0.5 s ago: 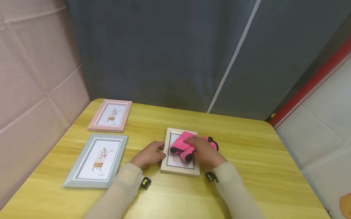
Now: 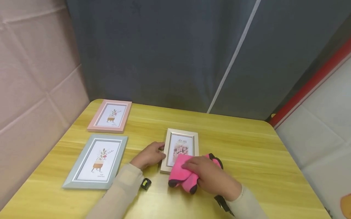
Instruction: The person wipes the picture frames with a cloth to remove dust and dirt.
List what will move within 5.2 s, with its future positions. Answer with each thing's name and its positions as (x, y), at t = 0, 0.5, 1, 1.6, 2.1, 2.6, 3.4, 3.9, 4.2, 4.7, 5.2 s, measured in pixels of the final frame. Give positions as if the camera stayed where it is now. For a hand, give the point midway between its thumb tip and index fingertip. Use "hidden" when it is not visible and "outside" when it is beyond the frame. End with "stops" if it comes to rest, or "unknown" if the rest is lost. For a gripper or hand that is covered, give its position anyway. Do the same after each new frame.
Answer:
pink cloth with black trim: (189, 172) (188, 166) (187, 147) (194, 137) (201, 142) (183, 145) (184, 156) (184, 172) (186, 162) (186, 149) (186, 155)
cream picture frame: (181, 152) (181, 152) (181, 152) (181, 152) (189, 157) stops
left hand: (165, 151) (166, 151) (166, 151) (167, 152) (172, 156) (174, 159) (173, 163) (173, 163) (172, 164) (171, 170) (173, 168)
right hand: (189, 170) (187, 167) (186, 149) (195, 137) (197, 145) (182, 148) (181, 160) (181, 174) (182, 165) (181, 154) (184, 157)

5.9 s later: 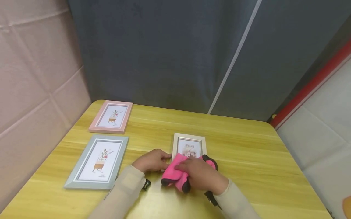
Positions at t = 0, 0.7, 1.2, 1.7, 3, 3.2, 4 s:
pink cloth with black trim: (184, 172) (184, 150) (186, 156) (184, 173) (186, 174) (191, 174) hidden
right hand: (181, 173) (178, 154) (184, 159) (182, 177) (184, 177) (191, 177) unknown

